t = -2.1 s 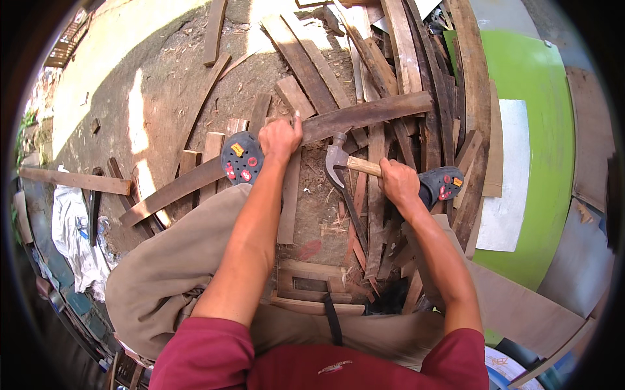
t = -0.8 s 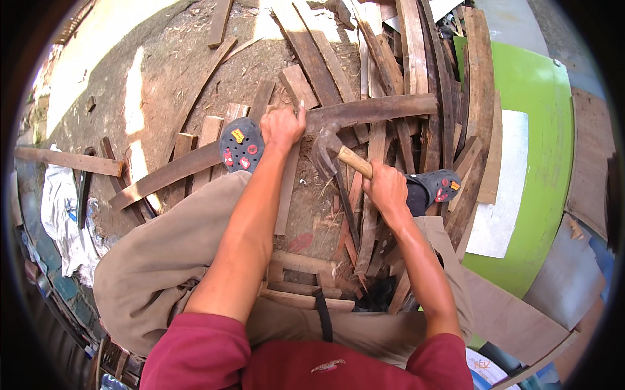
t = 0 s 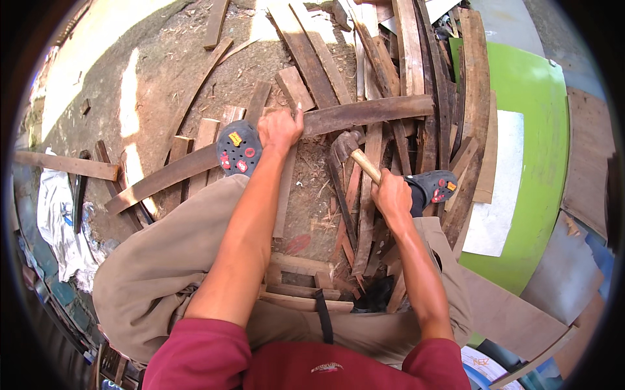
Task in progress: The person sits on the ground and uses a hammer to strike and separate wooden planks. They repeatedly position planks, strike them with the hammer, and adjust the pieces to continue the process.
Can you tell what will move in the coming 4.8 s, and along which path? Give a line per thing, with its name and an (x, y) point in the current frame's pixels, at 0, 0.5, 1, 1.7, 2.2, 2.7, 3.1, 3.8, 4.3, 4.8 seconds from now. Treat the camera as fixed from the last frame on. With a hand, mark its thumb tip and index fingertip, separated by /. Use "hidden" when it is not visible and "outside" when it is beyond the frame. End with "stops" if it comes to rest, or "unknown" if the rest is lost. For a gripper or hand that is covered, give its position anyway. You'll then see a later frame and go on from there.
claw hammer with wooden handle: (359, 158) (376, 170) (364, 236) (365, 244) (385, 263) (351, 238) (320, 215) (332, 215) (291, 220) (322, 226)
long dark wooden plank: (278, 132) (275, 129) (268, 132) (251, 118) (76, 85) (57, 211) (164, 333) (81, 281) (80, 274) (103, 298)
left hand: (299, 108)/(287, 120) (298, 107)/(285, 117) (292, 112)/(278, 107) (205, 119)/(205, 135) unknown
right hand: (375, 183)/(381, 179) (370, 195)/(373, 194) (342, 254)/(342, 259) (340, 264)/(338, 267) (351, 278)/(350, 289) (334, 260)/(332, 256) (312, 250)/(310, 236) (336, 223)/(310, 237) (302, 216)/(285, 238) (324, 228)/(302, 244)

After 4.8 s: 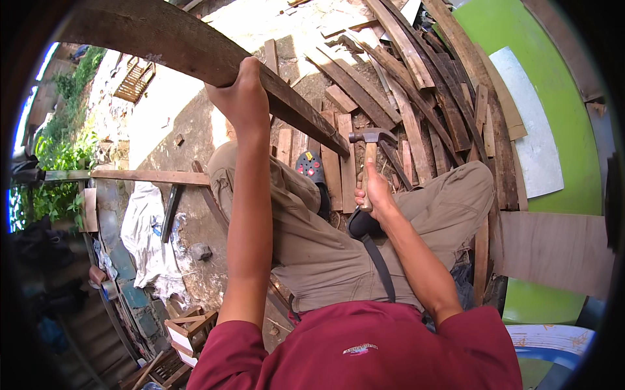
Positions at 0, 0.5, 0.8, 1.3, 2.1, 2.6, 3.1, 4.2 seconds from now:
claw hammer with wooden handle: (370, 156) (359, 150) (360, 145) (380, 129) (381, 150) (363, 155) (330, 155) (407, 117)
long dark wooden plank: (244, 72) (242, 71) (246, 72) (239, 75) (242, 72) (226, 84) (209, 101) (206, 109)
left hand: (251, 57)/(247, 56) (249, 60)/(243, 62) (258, 60)/(252, 61) (250, 64)/(239, 65) (248, 60)/(243, 59) (221, 66)/(218, 66) (200, 87)/(193, 86) (195, 98)/(191, 97)
right hand: (372, 156)/(360, 176) (356, 167)/(360, 173) (352, 164)/(359, 169) (381, 142)/(369, 158) (380, 154)/(364, 167) (361, 163)/(346, 178) (339, 149)/(324, 158) (410, 122)/(388, 132)

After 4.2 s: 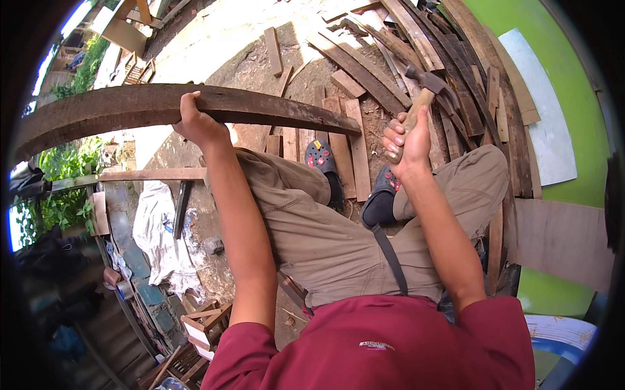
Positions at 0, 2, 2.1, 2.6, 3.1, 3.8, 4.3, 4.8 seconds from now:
claw hammer with wooden handle: (421, 103) (304, 103) (335, 122) (401, 81) (395, 96) (383, 161) (347, 144) (370, 132)
long dark wooden plank: (207, 103) (212, 106) (203, 114) (206, 111) (211, 111) (209, 93) (241, 44) (239, 40)
left hand: (194, 93)/(190, 93) (209, 94)/(193, 94) (201, 101)/(190, 102) (201, 106)/(194, 107) (204, 105)/(199, 106) (200, 73)/(192, 75) (246, 22)/(215, 31) (240, 20)/(209, 32)
right hand: (424, 108)/(401, 119) (321, 112)/(302, 131) (345, 124)/(326, 146) (395, 89)/(376, 105) (384, 106)/(364, 123) (374, 178)/(380, 175) (366, 156)/(372, 152) (376, 147)/(383, 145)

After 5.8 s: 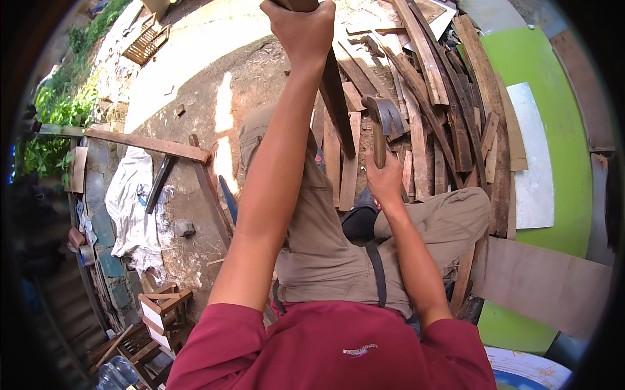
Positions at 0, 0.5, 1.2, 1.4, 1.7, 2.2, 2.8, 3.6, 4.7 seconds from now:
claw hammer with wooden handle: (379, 136) (364, 147) (372, 122) (368, 119) (366, 121) (373, 124) (394, 133) (389, 133) (376, 147)
long dark wooden plank: (320, 49) (329, 63) (330, 68) (336, 65) (337, 65) (333, 75) (324, 65) (305, 50) (302, 36)
left hand: (321, 0)/outside outside outside outside outside outside outside/(295, 8) outside/(277, 12) (269, 5)/(290, 9)
right hand: (370, 153)/(371, 160) (358, 158)/(360, 161) (367, 140)/(369, 143) (366, 133)/(370, 138) (365, 137)/(371, 143) (371, 137)/(379, 144) (391, 147)/(391, 155) (384, 146)/(384, 155) (368, 154)/(371, 165)

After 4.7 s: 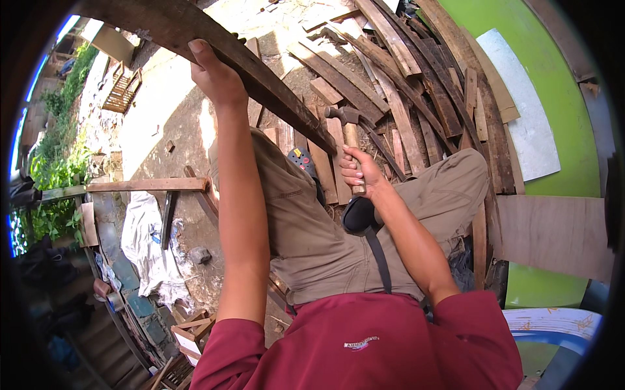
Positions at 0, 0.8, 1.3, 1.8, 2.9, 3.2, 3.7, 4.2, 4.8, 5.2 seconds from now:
claw hammer with wooden handle: (352, 137) (348, 117) (355, 115) (359, 134) (352, 125) (351, 131) (346, 113) (348, 124) (358, 155) (367, 143)
long dark wooden plank: (237, 58) (284, 71) (295, 82) (288, 85) (294, 86) (289, 85) (284, 74) (236, 107) (226, 87) (219, 74)
left hand: (194, 45)/(221, 37) (257, 10)/(262, 16) (271, 7)/(266, 14) (266, 15)/(262, 20) (267, 3)/(246, 22) (255, 8)/(235, 27) (273, 27)/(232, 41) (250, 93)/(241, 83) (208, 78)/(217, 70) (195, 55)/(206, 52)
right hand: (345, 146)/(351, 157) (344, 143)/(356, 146) (352, 132)/(366, 142) (363, 143)/(373, 162) (345, 143)/(352, 143) (348, 151)/(356, 156) (345, 135)/(355, 139) (350, 145)/(361, 152) (355, 162)/(365, 171) (361, 142)/(357, 152)

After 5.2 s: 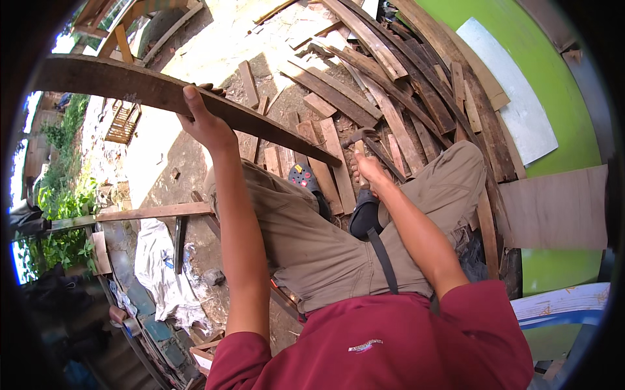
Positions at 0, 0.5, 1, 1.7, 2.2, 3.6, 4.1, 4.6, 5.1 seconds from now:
claw hammer with wooden handle: (360, 151) (343, 153) (369, 134) (378, 154) (383, 143) (400, 168) (398, 160) (422, 153) (415, 147)
long dark wooden plank: (210, 105) (208, 99) (215, 107) (201, 112) (194, 151) (319, 102) (323, 90) (323, 90) (331, 97)
left hand: (186, 90)/(195, 86) (169, 96)/(195, 75) (161, 110)/(191, 77) (155, 126)/(193, 88) (151, 163)/(165, 139) (318, 105)/(320, 106) (280, 50)/(270, 49) (325, 88)/(313, 69) (344, 95)/(327, 84)
right hand: (355, 151)/(352, 162) (351, 164)/(361, 172) (362, 147)/(369, 152) (370, 166)/(375, 172) (374, 152)/(375, 159) (389, 173)/(391, 181) (386, 160)/(389, 171) (409, 162)/(410, 171) (404, 153)/(403, 166)

